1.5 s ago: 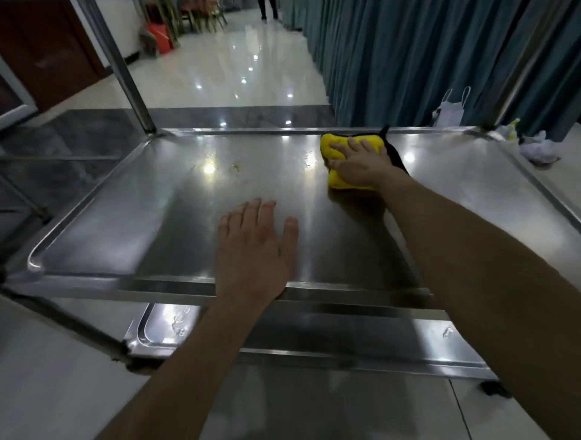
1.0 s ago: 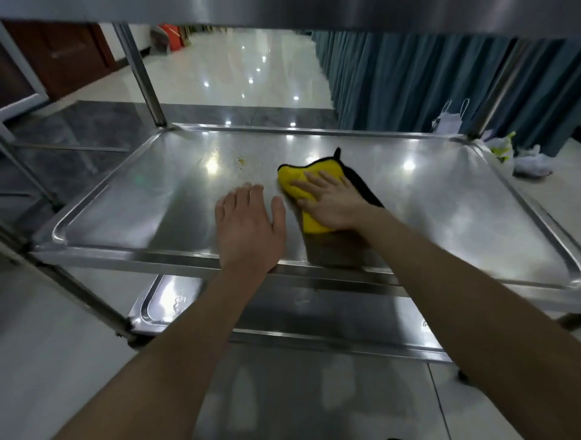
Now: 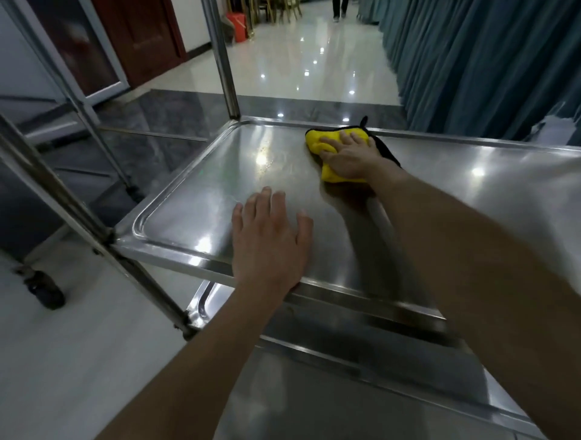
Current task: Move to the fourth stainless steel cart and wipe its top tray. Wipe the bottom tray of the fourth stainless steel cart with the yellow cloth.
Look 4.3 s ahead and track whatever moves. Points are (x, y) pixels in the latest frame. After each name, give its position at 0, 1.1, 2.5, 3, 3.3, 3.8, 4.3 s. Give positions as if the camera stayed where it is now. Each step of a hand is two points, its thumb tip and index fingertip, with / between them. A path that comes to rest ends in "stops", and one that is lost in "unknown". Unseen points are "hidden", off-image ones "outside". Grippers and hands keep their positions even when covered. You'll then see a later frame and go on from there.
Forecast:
yellow cloth with black trim: (345, 154) (371, 264) hidden outside outside outside outside
left hand: (297, 211)/(281, 195) (277, 199)/(270, 189) unknown
right hand: (321, 153)/(324, 138) (326, 278)/(325, 236) unknown

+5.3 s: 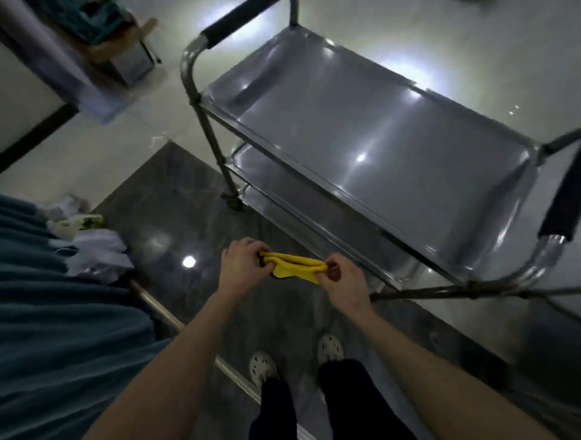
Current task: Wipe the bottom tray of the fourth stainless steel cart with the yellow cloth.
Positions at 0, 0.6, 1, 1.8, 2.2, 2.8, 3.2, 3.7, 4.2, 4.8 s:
yellow cloth with black trim: (296, 267) (347, 250) (351, 244) (386, 214) (367, 212) (384, 184) (360, 228) (383, 226) (365, 226) (312, 201)
left hand: (272, 266)/(270, 256) (337, 225)/(333, 214) (333, 218)/(334, 212) (335, 219)/(336, 199) (335, 217)/(334, 196) (336, 219)/(335, 198) (337, 215)/(336, 195) (340, 215)/(339, 196) (292, 180)/(289, 166) (280, 174)/(274, 157)
right hand: (318, 275)/(326, 274) (372, 248)/(376, 253) (341, 239)/(352, 230) (371, 202)/(387, 192) (346, 206)/(362, 191) (365, 176)/(380, 166) (345, 225)/(352, 208) (371, 216)/(383, 205) (356, 221)/(361, 207) (300, 200)/(300, 185)

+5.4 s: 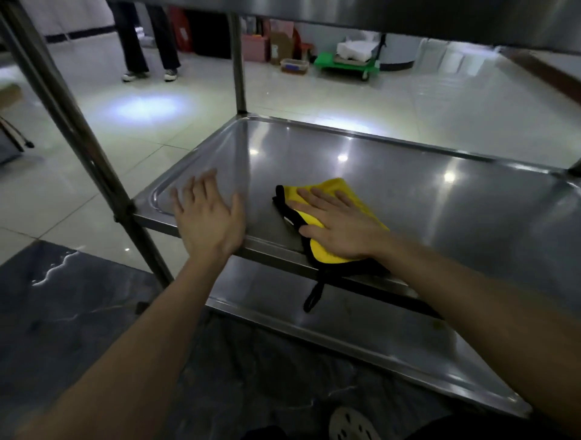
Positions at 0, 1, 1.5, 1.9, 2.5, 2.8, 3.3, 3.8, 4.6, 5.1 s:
yellow cloth with black trim: (329, 224) (291, 161) (278, 210) (212, 210) (214, 198) (272, 245) (317, 247) (412, 276) (445, 305) (344, 308)
left hand: (232, 189)/(211, 172) (225, 184)/(204, 161) (128, 190)/(65, 182) (120, 193)/(99, 177) (119, 198)/(100, 180) (122, 195)/(100, 175) (244, 217)/(234, 199) (263, 221)/(244, 208) (381, 297)/(369, 305) (305, 294)/(296, 280)
right hand: (302, 227)/(289, 198) (266, 161)/(258, 146) (265, 229)/(237, 209) (184, 225)/(156, 207) (191, 207)/(169, 191) (255, 265)/(220, 240) (295, 277)/(272, 242) (406, 306)/(379, 272) (414, 346)/(422, 298) (376, 291)/(390, 283)

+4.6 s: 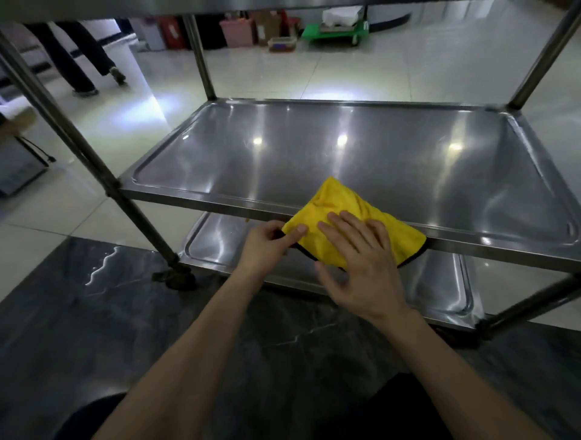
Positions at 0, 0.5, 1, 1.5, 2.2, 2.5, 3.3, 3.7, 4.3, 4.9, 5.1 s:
yellow cloth with black trim: (350, 227) (272, 239) (222, 298) (239, 264) (227, 258) (219, 239) (218, 242) (221, 236) (230, 233) (258, 228) (241, 261)
left hand: (303, 229)/(298, 237) (245, 233)/(239, 225) (205, 282)/(204, 268) (205, 267)/(202, 259) (174, 226)/(175, 241) (169, 230)/(169, 240) (168, 235)/(167, 242) (168, 236)/(166, 244) (168, 237)/(165, 244) (167, 234)/(168, 237) (165, 234)/(167, 238)
right hand: (320, 258)/(325, 221) (290, 221)/(299, 213) (240, 293)/(248, 290) (243, 269)/(257, 250) (203, 263)/(212, 246) (198, 245)/(203, 228) (196, 240)/(201, 224) (202, 239)/(200, 222) (213, 233)/(211, 218) (239, 230)/(240, 212) (227, 278)/(218, 261)

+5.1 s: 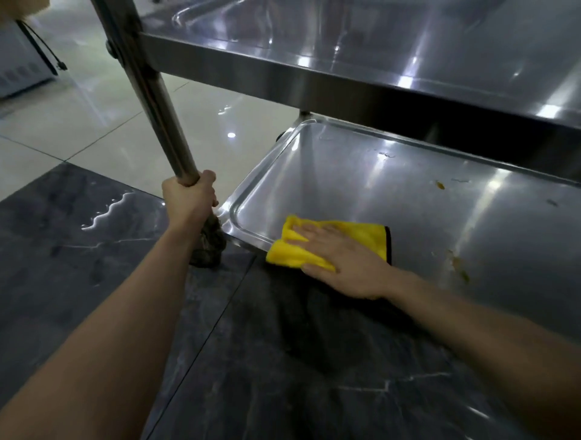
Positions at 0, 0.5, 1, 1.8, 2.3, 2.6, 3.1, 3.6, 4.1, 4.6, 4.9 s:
yellow cloth with black trim: (330, 245) (363, 216) (398, 278) (431, 242) (512, 266) (551, 264) (573, 299) outside outside (530, 274) outside
left hand: (209, 175)/(209, 182) (317, 214)/(302, 205) (321, 214)/(299, 200) (371, 234)/(343, 213) (375, 235)/(348, 212) (461, 254)/(433, 228) (469, 265)/(444, 235) (470, 264)/(444, 234) (465, 264)/(442, 237) (469, 263)/(447, 237) (475, 265)/(451, 239)
right hand: (303, 268)/(289, 236) (332, 214)/(337, 185) (373, 290)/(367, 255) (400, 249)/(395, 222) (485, 264)/(477, 235) (515, 252)/(522, 231) (549, 289)/(552, 260) outside outside (504, 273)/(504, 247) outside

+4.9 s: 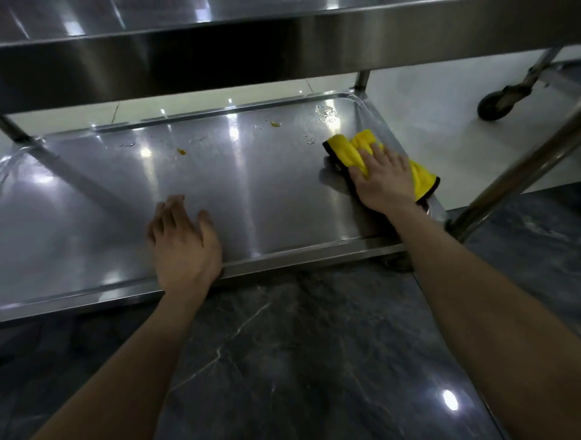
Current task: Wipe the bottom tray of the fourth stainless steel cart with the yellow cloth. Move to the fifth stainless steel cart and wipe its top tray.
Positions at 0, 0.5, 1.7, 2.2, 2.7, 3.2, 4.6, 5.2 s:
yellow cloth with black trim: (381, 169) (388, 202) (256, 249) hidden hidden hidden outside outside
left hand: (198, 212)/(181, 199) (194, 213)/(178, 200) (163, 222)/(157, 205) unknown
right hand: (354, 167)/(365, 149) (365, 202)/(371, 179) (241, 261)/(228, 245) unknown

